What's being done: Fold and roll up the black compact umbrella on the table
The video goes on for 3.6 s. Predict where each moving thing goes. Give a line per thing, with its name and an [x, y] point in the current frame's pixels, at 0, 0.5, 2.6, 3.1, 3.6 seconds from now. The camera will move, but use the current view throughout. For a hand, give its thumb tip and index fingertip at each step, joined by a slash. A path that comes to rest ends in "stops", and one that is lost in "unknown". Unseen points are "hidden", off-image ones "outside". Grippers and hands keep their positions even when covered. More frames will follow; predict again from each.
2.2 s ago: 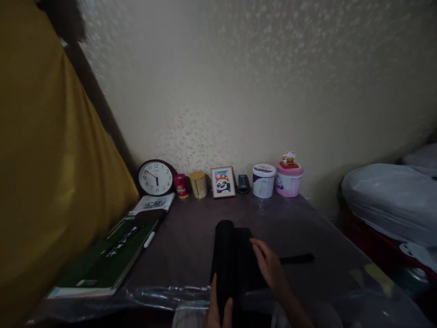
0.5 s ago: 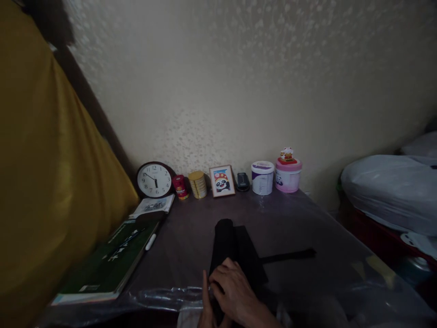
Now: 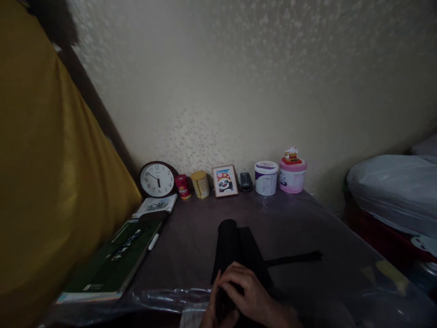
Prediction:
black compact umbrella: [231, 257] [232, 261] [227, 247] [226, 254] [229, 258]
right hand: [225, 283]/[217, 287] [226, 227]/[221, 224] [228, 273]/[220, 263] [223, 288]/[215, 287] [231, 254]/[221, 251]

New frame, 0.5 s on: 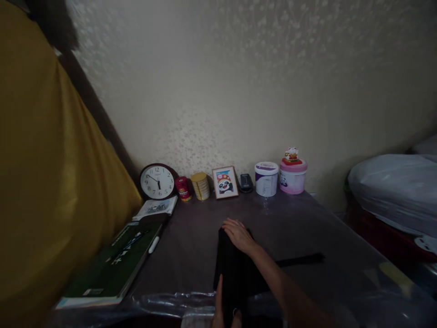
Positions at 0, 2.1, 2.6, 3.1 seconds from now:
black compact umbrella: [233, 264] [228, 250] [227, 257] [230, 262]
right hand: [227, 229]/[222, 227] [229, 277]/[221, 267] [225, 292]/[216, 291] [232, 258]/[221, 254]

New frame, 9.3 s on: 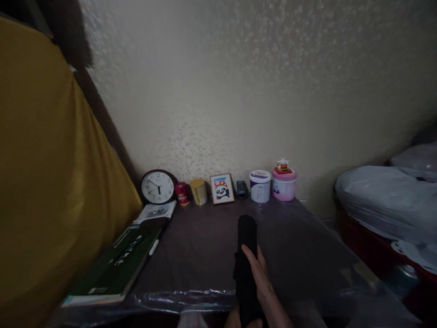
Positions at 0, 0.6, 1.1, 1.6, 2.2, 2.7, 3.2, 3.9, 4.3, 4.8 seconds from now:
black compact umbrella: [247, 266] [243, 267] [242, 268] [241, 271] [240, 268] [235, 261] [231, 263] stops
right hand: [246, 246]/[246, 242] [242, 246]/[243, 240] [236, 249]/[241, 241] [239, 251]/[239, 247] [238, 252]/[239, 249] [232, 254]/[237, 247] [228, 258]/[229, 248] [235, 253]/[235, 259] [225, 255]/[227, 262] [222, 255]/[220, 261]

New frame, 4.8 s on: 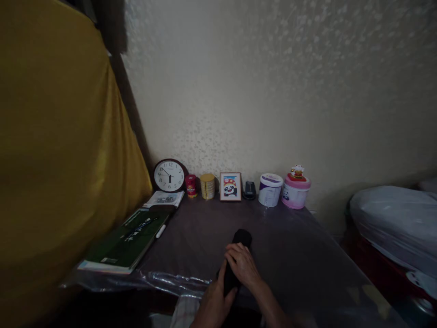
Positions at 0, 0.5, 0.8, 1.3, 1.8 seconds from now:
left hand: [233, 291]/[226, 261] [228, 315]/[225, 270] [224, 314]/[223, 268] [222, 305]/[226, 271] [216, 295]/[210, 266]
right hand: [228, 251]/[225, 256] [254, 245]/[250, 246] [256, 252]/[253, 252] [250, 258]/[247, 257] [279, 253]/[276, 251]

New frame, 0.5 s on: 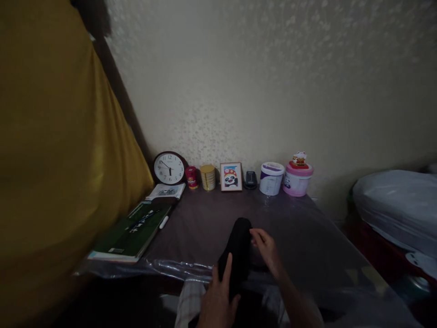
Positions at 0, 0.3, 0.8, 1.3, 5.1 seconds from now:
black compact umbrella: [236, 252] [237, 253] [237, 250] [229, 250] [241, 238]
left hand: [230, 297]/[227, 257] [226, 295]/[224, 255] [225, 288]/[228, 257] [219, 279]/[212, 253] [235, 273]/[230, 254]
right hand: [255, 232]/[251, 233] [257, 239]/[254, 239] [251, 245]/[248, 244] [280, 239]/[277, 238] unknown

